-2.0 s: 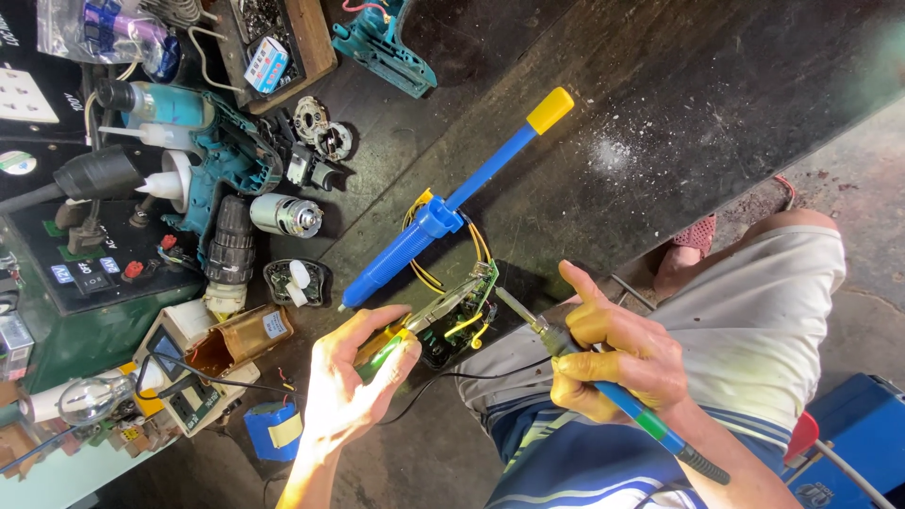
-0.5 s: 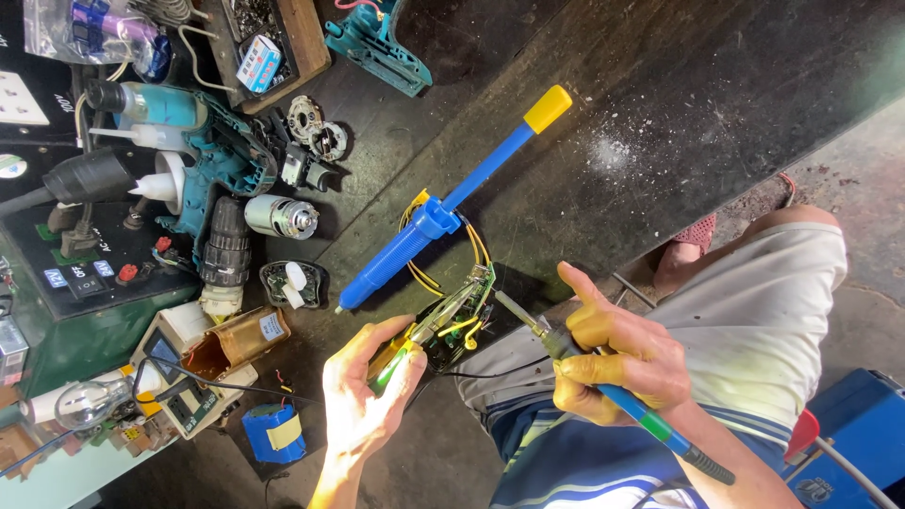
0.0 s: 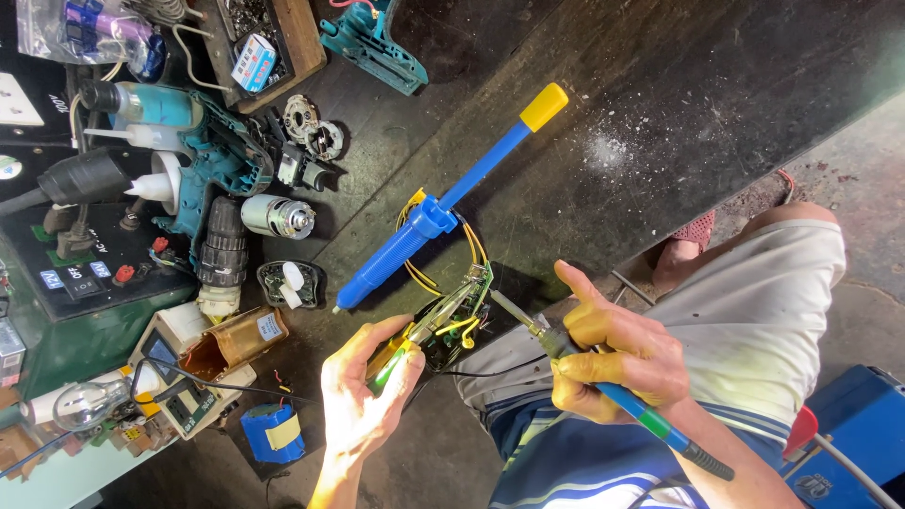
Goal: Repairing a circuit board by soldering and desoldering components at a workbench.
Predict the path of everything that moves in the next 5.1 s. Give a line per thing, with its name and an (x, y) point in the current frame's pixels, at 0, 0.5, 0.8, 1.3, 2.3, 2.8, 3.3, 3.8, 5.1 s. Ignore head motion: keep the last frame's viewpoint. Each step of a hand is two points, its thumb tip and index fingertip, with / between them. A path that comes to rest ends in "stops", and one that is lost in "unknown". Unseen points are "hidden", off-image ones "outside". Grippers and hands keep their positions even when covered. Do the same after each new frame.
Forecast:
green and yellow pliers: (417, 335) (418, 338) (423, 338) (422, 338) (426, 339) (431, 334) (433, 332) (433, 331) (440, 331)
left hand: (415, 353)/(413, 324) (416, 357)/(412, 322) (421, 362)/(412, 326) (419, 362)/(412, 329) (423, 363)/(429, 306) (441, 357)/(426, 303) (439, 361)/(430, 304) (443, 357)/(435, 301) (451, 348)/(446, 305)
right hand: (566, 356)/(569, 365) (565, 355)/(568, 366) (566, 355)/(567, 365) (565, 354)/(565, 366) (566, 356)/(561, 365) (565, 349)/(561, 364) (573, 345)/(572, 357) (569, 351)/(571, 352) (583, 337)/(580, 351)

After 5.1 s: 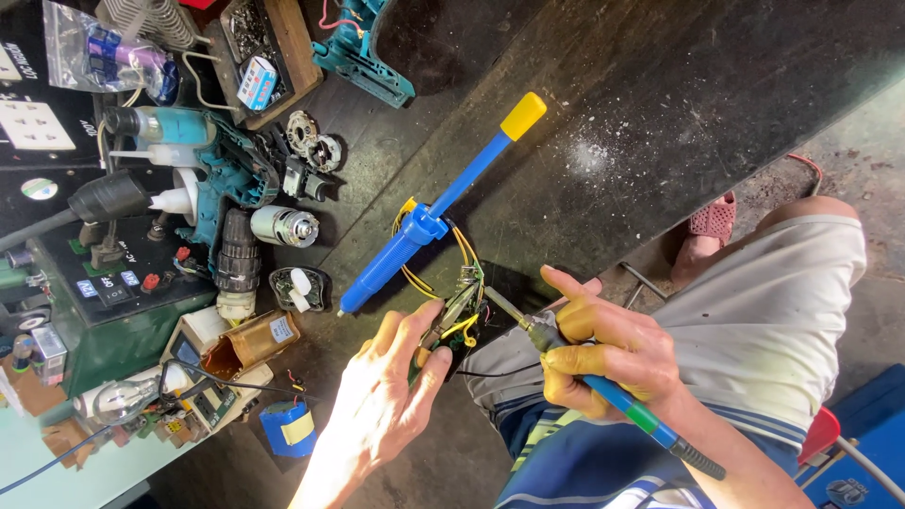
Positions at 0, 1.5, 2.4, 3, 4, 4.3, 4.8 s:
blue-handled soldering iron: (591, 378) (596, 376) (591, 376) (595, 377) (607, 381) (556, 330) (534, 310)
left hand: (442, 352)/(439, 310) (447, 331)/(456, 273) (448, 336)/(456, 277) (451, 337)/(461, 280) (445, 347)/(453, 280) stops
right hand: (562, 342)/(556, 357) (566, 339)/(557, 358) (564, 346)/(557, 357) (561, 346)/(559, 360) (574, 357)/(575, 363) (520, 329)/(523, 313) (483, 298)/(516, 292)

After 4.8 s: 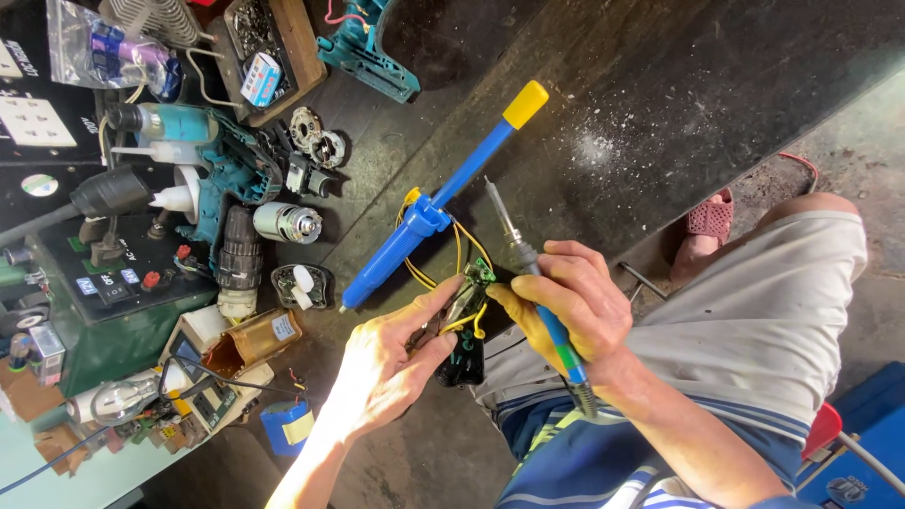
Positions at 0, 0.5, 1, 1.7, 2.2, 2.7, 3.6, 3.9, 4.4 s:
blue-handled soldering iron: (543, 301) (585, 306) (605, 333) (614, 348) (591, 351) (581, 349) (583, 353) (586, 354) (608, 359)
green and yellow pliers: (436, 324) (408, 342) (383, 326) stops
circuit board assembly with yellow wires and black housing: (467, 318) (461, 323) (461, 323) (462, 300) (463, 306) stops
left hand: (446, 339)/(460, 276) (414, 375)/(403, 332) (391, 353)/(378, 318) (466, 302)/(454, 293) (459, 309)/(455, 299) (452, 309)/(454, 304) (460, 302)/(455, 297) stops
right hand: (492, 290)/(526, 283) (554, 299)/(568, 291) (597, 339)/(603, 317) (583, 347)/(596, 339) (548, 345)/(570, 335) (540, 346)/(561, 334) (546, 345)/(565, 335) (543, 343)/(565, 337) (578, 356)/(594, 346)

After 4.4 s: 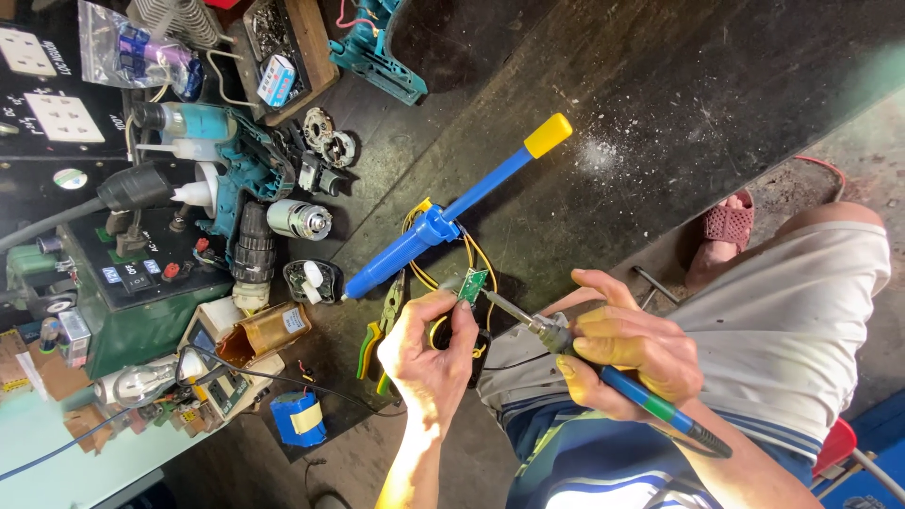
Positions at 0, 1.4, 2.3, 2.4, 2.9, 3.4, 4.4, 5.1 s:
blue-handled soldering iron: (594, 365) (578, 361) (578, 360) (578, 359) (582, 357) (581, 357) (581, 355) (608, 352)
left hand: (456, 303)/(453, 302) (456, 303)/(454, 300) (456, 302)/(457, 299) (456, 302)/(459, 300) (457, 303)/(461, 301) (458, 303)/(462, 300) (462, 305)/(467, 300) (470, 313)/(471, 309)
right hand: (565, 361)/(581, 352) (547, 352)/(564, 345) (543, 350)/(562, 343) (546, 350)/(564, 343) (552, 351)/(565, 343) (548, 350)/(566, 343) (546, 347)/(564, 341) (584, 351)/(604, 341)

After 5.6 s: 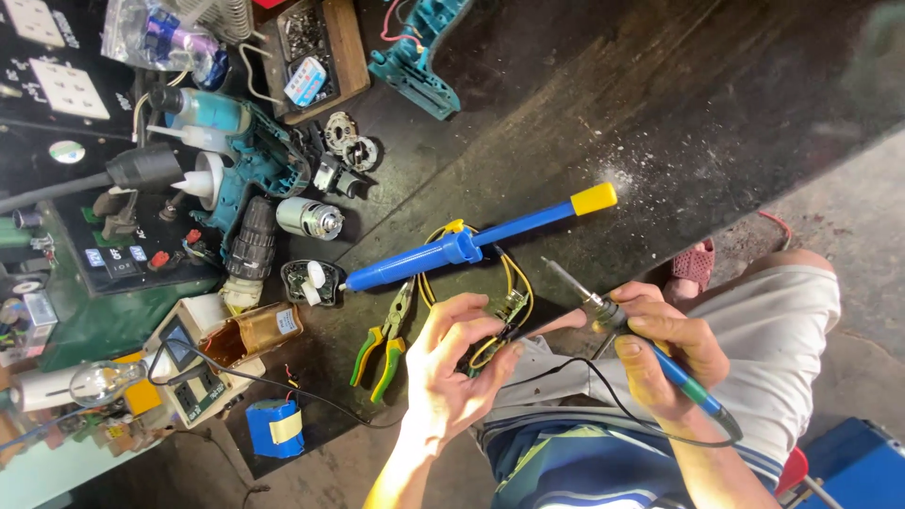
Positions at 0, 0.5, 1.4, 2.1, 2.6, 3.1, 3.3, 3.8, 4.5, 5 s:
blue-handled soldering iron: (638, 341) (603, 337) (565, 317) (589, 313) (588, 312) (593, 312) (594, 311) (582, 311) (535, 323) (548, 323)
circuit board assembly with yellow wires and black housing: (493, 332) (468, 334) stops
left hand: (514, 349)/(500, 327) (405, 381)/(390, 368) (471, 379)/(414, 344) (397, 320)/(395, 318) (411, 307)/(417, 308) (409, 306)/(413, 307) (406, 306)/(412, 307) (423, 323)/(406, 309) (428, 291)/(418, 308) (431, 291)/(426, 297)
right hand: (630, 347)/(640, 331) (577, 369)/(599, 342) (536, 328)/(561, 315) (564, 328)/(591, 311) (559, 323)/(587, 306) (558, 328)/(589, 307) (563, 326)/(591, 306) (550, 340)/(585, 312) (479, 371)/(526, 337) (486, 364)/(542, 335)

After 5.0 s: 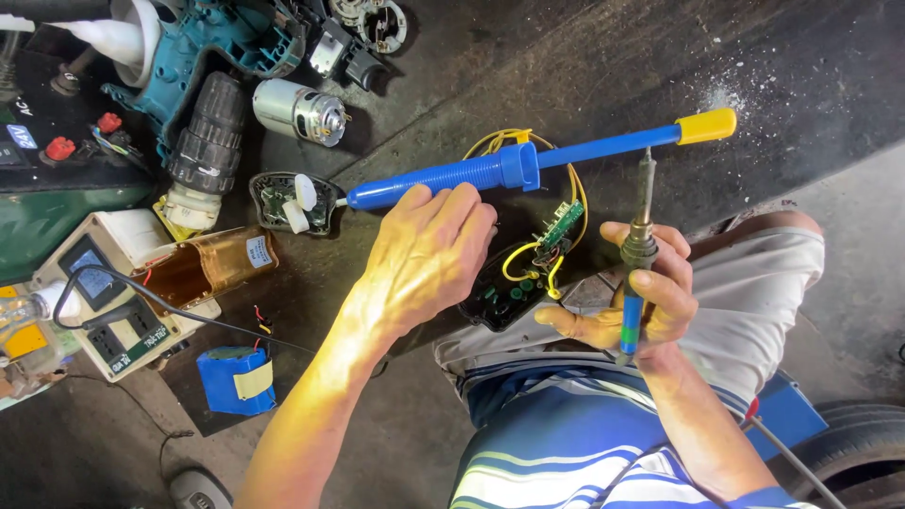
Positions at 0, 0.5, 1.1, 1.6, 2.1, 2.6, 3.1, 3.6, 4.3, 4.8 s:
blue-handled soldering iron: (636, 266) (636, 267) (625, 266) (619, 261) (620, 258) (619, 257) (619, 254) (683, 265) (695, 401) (512, 436)
left hand: (488, 219)/(478, 227) (474, 355)/(487, 338) (489, 325)/(506, 326) (497, 317)/(508, 315) (504, 313)/(519, 311) (513, 325)/(522, 308) (514, 319)/(510, 304) (490, 362)/(479, 351) (558, 447)/(561, 431) (496, 451)/(502, 438)
right hand: (539, 311)/(638, 279) (545, 314)/(636, 286) (551, 305)/(634, 282) (553, 299)/(627, 276) (555, 297)/(632, 274) (557, 294)/(629, 273) (558, 295)/(632, 271) (645, 320)/(685, 282) (687, 443)/(698, 394) (460, 412)/(462, 348)

